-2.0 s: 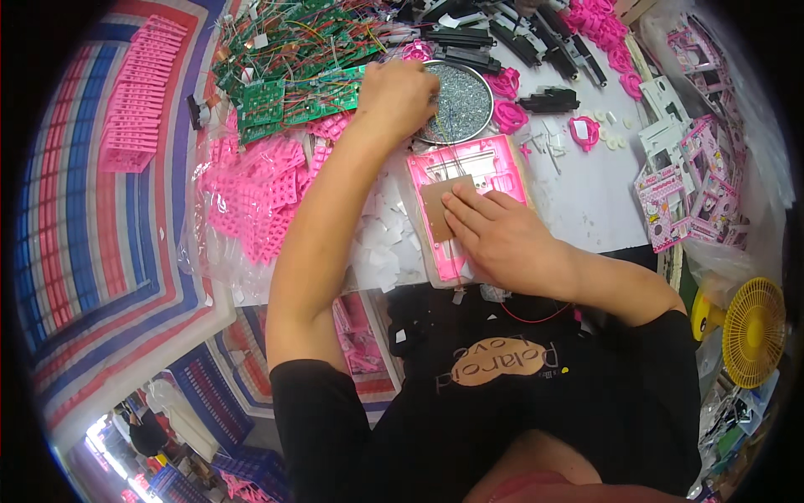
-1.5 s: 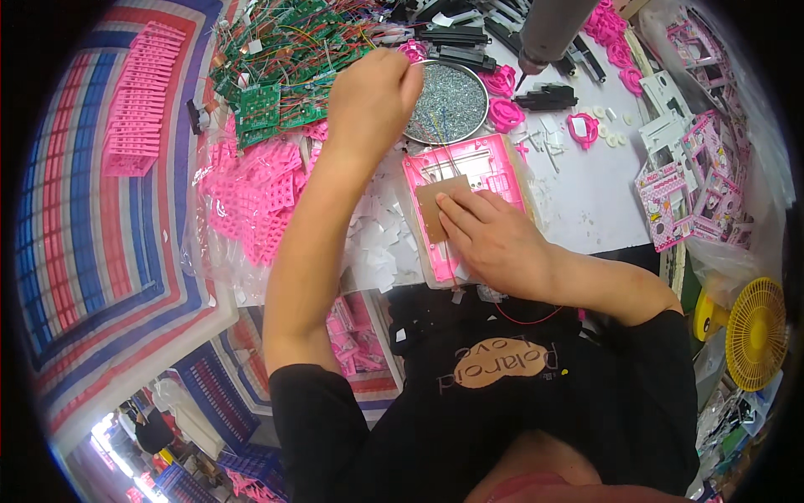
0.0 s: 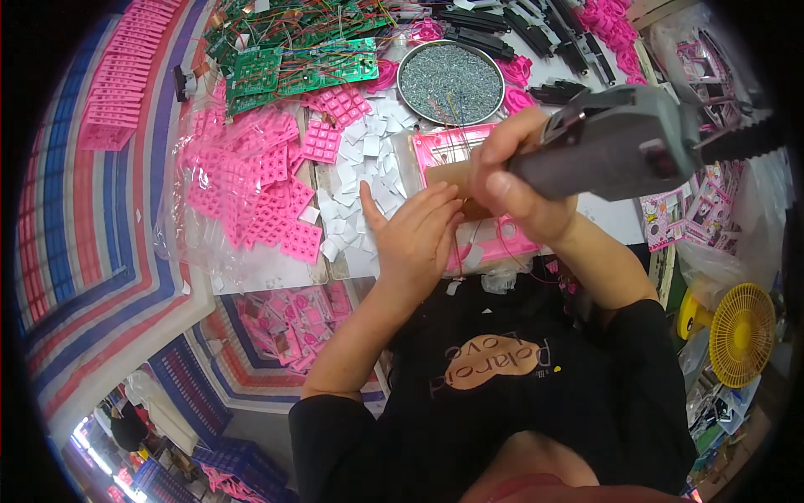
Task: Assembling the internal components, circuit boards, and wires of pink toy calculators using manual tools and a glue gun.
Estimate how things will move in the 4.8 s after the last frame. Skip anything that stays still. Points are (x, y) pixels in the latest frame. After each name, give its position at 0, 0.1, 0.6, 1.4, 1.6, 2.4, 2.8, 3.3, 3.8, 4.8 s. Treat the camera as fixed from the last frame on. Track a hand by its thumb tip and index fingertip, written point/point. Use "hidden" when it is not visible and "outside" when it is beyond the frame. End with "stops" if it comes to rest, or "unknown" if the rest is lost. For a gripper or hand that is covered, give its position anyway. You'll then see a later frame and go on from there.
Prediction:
gray electric screwdriver: (601, 151) (605, 132) (575, 111) (594, 171) (581, 194) (619, 183) (612, 172) (535, 123) (523, 43) hidden
left hand: (458, 216)/(452, 214) (460, 217)/(452, 216) (463, 221)/(457, 218) (427, 78)/(415, 76) (424, 73)/(411, 78) (454, 225)/(451, 223) (452, 218)/(436, 215) (463, 281)/(444, 285) (471, 264)/(474, 247) (459, 241)/(458, 239)
right hand: (480, 180)/(489, 146) (491, 154)/(502, 127) (474, 159)/(485, 134) (478, 209)/(484, 174) (463, 232)/(472, 206) (497, 237)/(492, 186) (470, 218)/(470, 175) (412, 180)/(426, 160) (439, 140)/(434, 56) (468, 231)/(465, 219)

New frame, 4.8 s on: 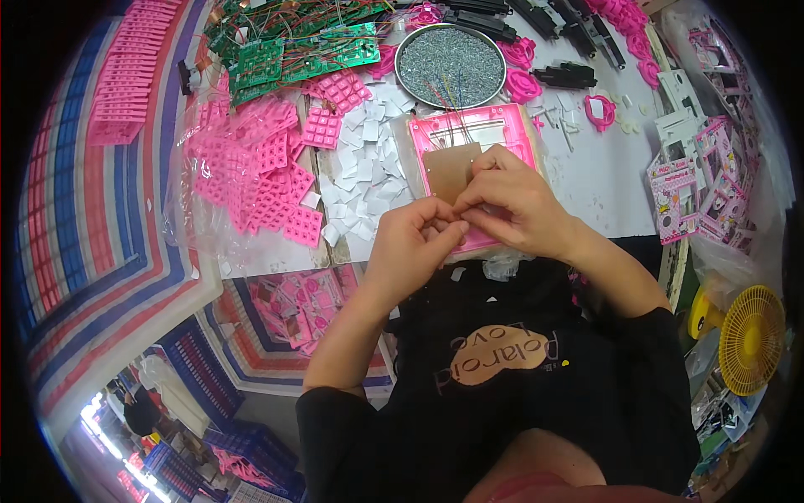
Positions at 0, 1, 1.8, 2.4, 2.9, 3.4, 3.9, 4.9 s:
small copper-colored tape piece: (454, 216) (458, 213) (462, 210) (463, 214) (458, 208) (465, 205) (466, 207) (458, 221)
small white backing paper square: hidden hidden hidden (466, 219) (465, 216) (465, 213) (468, 206) (429, 185)
left hand: (460, 226)/(460, 224) (457, 225)/(453, 215) (461, 227)/(456, 222) (462, 230)/(459, 223) (461, 216)/(458, 211) (461, 218)/(459, 214) (462, 218)/(460, 215) (431, 204)/(423, 189)
right hand: (468, 216)/(464, 204) (471, 213)/(465, 203) (475, 208)/(468, 197) (473, 210)/(469, 199) (473, 209)/(468, 199) (478, 202)/(476, 192) (482, 219)/(478, 205) (483, 242)/(471, 229)

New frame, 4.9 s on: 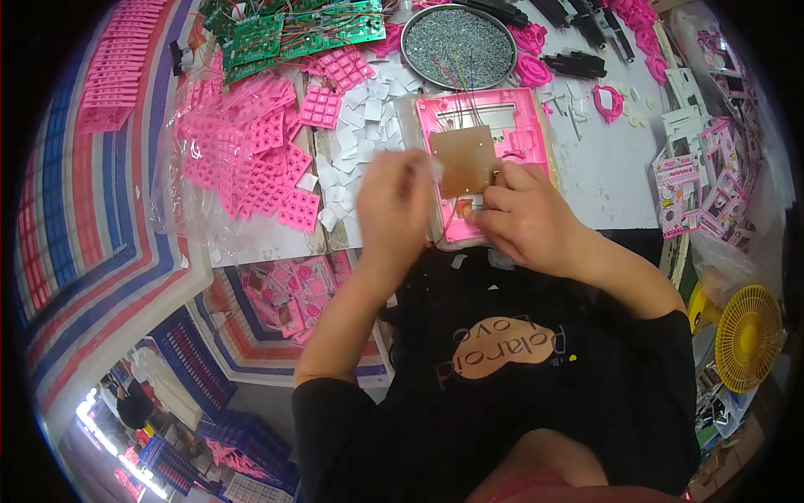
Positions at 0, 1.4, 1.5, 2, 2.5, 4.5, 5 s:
bunch of thin multicolored wires: (460, 102) (460, 102) (460, 102) (460, 102) (460, 102) (453, 110) (478, 104)
long thin red wire: hidden (549, 238) (552, 238) (569, 204) (555, 218) (544, 216) (544, 216)
left hand: (435, 188)/(427, 173) (504, 204)/(507, 195) (509, 189)/(511, 182) (504, 239)/(514, 226) (501, 240)/(517, 227) (424, 112)/(421, 94) (472, 109)/(463, 100)
right hand: (488, 230)/(477, 216) (523, 246)/(531, 238) (523, 243)/(533, 236) (543, 239)/(544, 229) (533, 231)/(540, 221) (475, 114)/(485, 107) (491, 98)/(489, 92)

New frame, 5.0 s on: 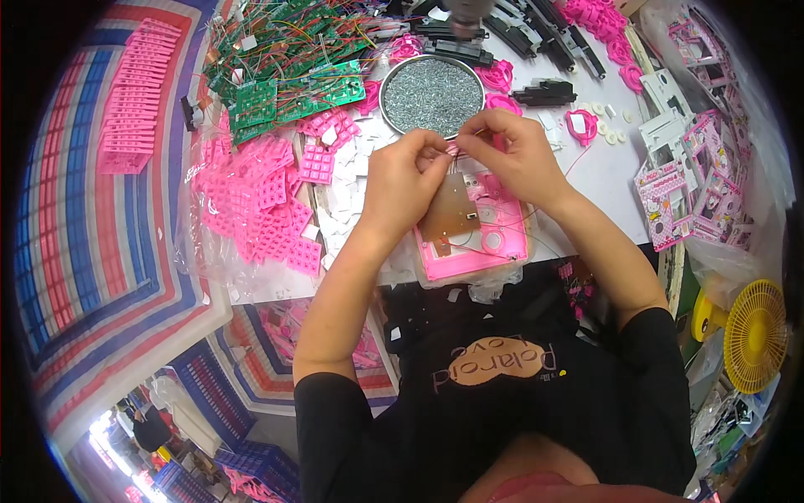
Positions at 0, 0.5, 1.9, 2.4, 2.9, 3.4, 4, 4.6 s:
bunch of thin multicolored wires: (452, 151) (448, 161) (458, 174) (456, 174) (461, 172) (457, 169) (458, 164) (453, 159)
left hand: (448, 156)/(440, 147) (446, 155)/(438, 139) (446, 168)/(445, 157) (450, 177)/(447, 164) (452, 166)/(448, 162) (445, 172)/(447, 172) (441, 164)/(439, 160) (443, 167)/(440, 164)
right hand: (460, 145)/(461, 138) (447, 235)/(447, 230) (487, 216)/(486, 209) (466, 180)/(469, 169) (491, 205)/(491, 193) (482, 174)/(483, 164) (491, 166)/(490, 160) (474, 159)/(471, 152)

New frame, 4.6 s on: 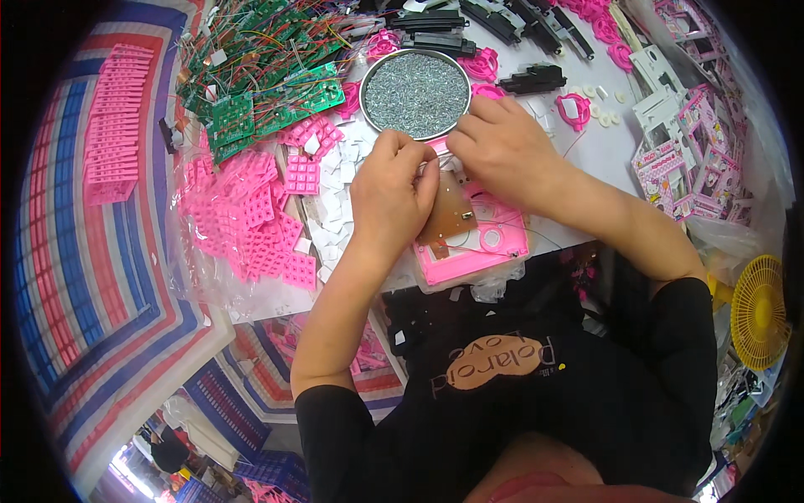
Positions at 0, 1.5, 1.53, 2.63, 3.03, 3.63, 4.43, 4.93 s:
bunch of thin multicolored wires: (443, 157) (427, 165) (426, 165) (424, 160) (434, 160) (430, 159) (425, 178) (425, 185)
left hand: (434, 165)/(430, 162) (427, 151)/(422, 155) (426, 152)/(421, 155) (419, 148)/(426, 148) (425, 157)/(428, 152) (419, 169)/(413, 151) (444, 241)/(417, 176) (448, 247)/(414, 187)
right hand: (466, 155)/(462, 148) (480, 205)/(483, 195) (480, 205)/(483, 195) (479, 205)/(484, 194) (479, 205)/(484, 194) (464, 184)/(457, 158) (450, 172)/(442, 157) (445, 180)/(437, 163)

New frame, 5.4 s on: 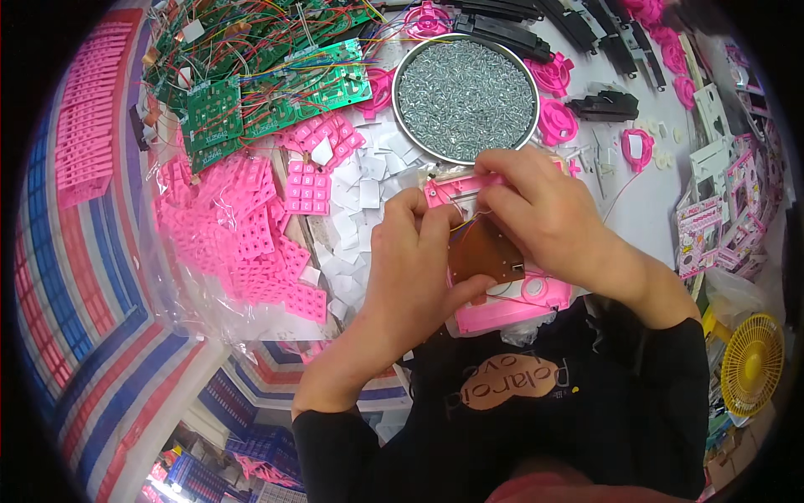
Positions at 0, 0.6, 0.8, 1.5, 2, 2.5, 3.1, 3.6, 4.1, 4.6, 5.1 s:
gray electric screwdriver: hidden hidden hidden hidden hidden hidden hidden hidden (734, 73) hidden (725, 103)
bunch of thin multicolored wires: (465, 218) (496, 214) (501, 204) (505, 222) (505, 220) (512, 220) (490, 209) (465, 217) (466, 212) (525, 320) hidden
left hand: (480, 283)/(455, 214) (484, 217)/(490, 194) (479, 210)/(490, 185) (493, 225)/(500, 199) (496, 219)/(495, 205) (495, 214)/(493, 207) (488, 249)/(471, 197) (465, 278)/(429, 224) (455, 258)/(423, 217) unknown
right hand: (501, 216)/(494, 195) (514, 219)/(518, 206) (519, 203)/(519, 190) (524, 221)/(526, 207) (528, 214)/(530, 202) (527, 218)/(531, 208) (515, 217)/(523, 204) (515, 198)/(506, 174) unknown

